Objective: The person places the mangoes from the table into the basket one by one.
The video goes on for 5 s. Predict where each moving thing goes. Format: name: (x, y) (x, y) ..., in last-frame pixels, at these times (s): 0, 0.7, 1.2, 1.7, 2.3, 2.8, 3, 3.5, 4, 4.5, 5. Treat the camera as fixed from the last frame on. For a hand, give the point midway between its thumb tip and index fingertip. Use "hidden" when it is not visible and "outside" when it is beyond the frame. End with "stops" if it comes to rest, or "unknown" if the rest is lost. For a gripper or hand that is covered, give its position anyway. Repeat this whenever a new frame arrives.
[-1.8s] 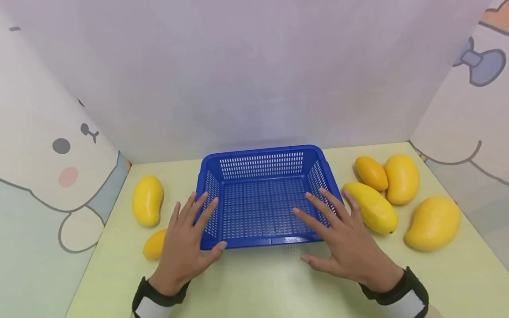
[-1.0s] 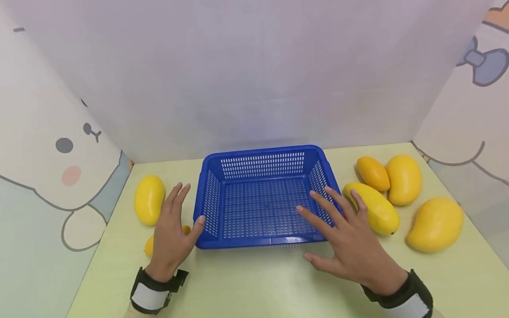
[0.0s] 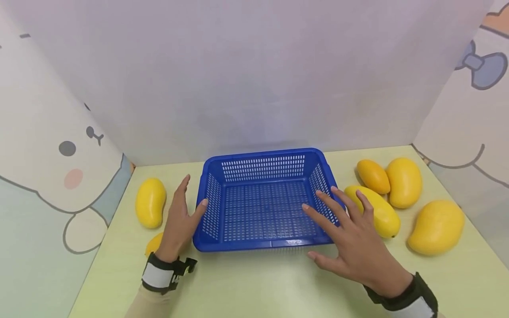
left hand: (201, 187) (204, 191) (213, 197) stops
right hand: (309, 229) (310, 227) (309, 227) (311, 226) (339, 207) (355, 196) (357, 194) (361, 189) (360, 192) (357, 196) (357, 199)

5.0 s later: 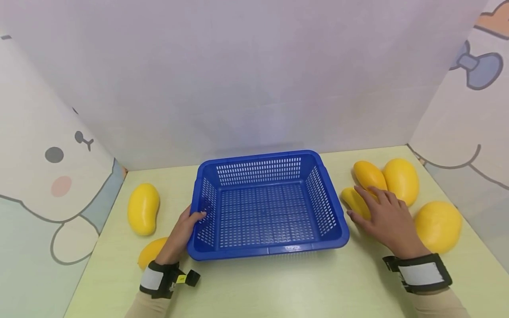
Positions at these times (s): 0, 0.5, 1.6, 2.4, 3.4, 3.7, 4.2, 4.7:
long yellow mango: (367, 210) (366, 210) (367, 210) (367, 207) (367, 202) (366, 202) (355, 205) (353, 207)
right hand: (355, 201) (355, 202) (357, 204) (359, 201) (360, 196) (358, 196) (348, 200) (344, 200)

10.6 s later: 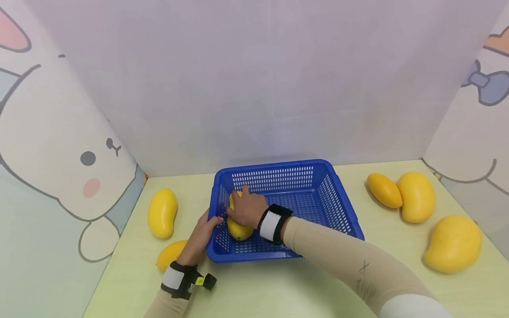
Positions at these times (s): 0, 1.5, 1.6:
right hand: (234, 201) (236, 191) (236, 191)

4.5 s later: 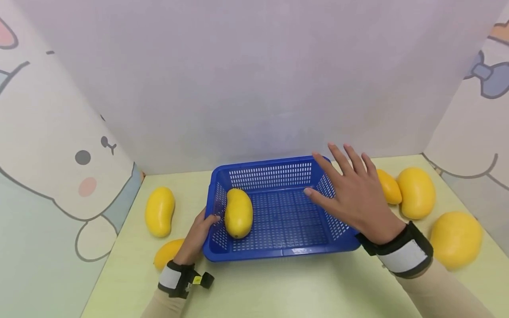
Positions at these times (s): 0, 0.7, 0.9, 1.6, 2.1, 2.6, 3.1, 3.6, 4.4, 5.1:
right hand: (314, 174) (328, 179) (331, 180) (348, 180) (353, 180) (371, 173) (408, 169) (426, 176) (438, 195) (441, 210)

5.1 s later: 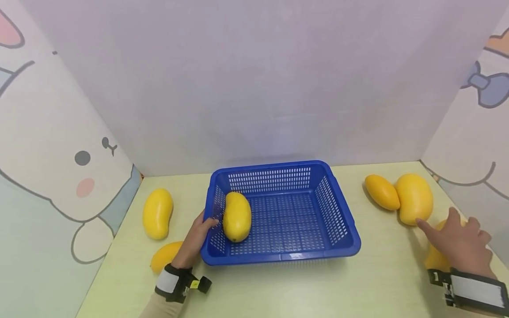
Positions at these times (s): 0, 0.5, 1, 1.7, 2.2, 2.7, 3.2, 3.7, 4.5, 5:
large plump yellow mango: (453, 247) (452, 246) (452, 242) (456, 237) (458, 234) (454, 227) (447, 223) (436, 219) (420, 215) (405, 211)
right hand: (438, 216) (444, 223) (442, 220) (449, 210) (448, 206) (448, 198) (442, 195) (430, 192) (413, 188) (398, 186)

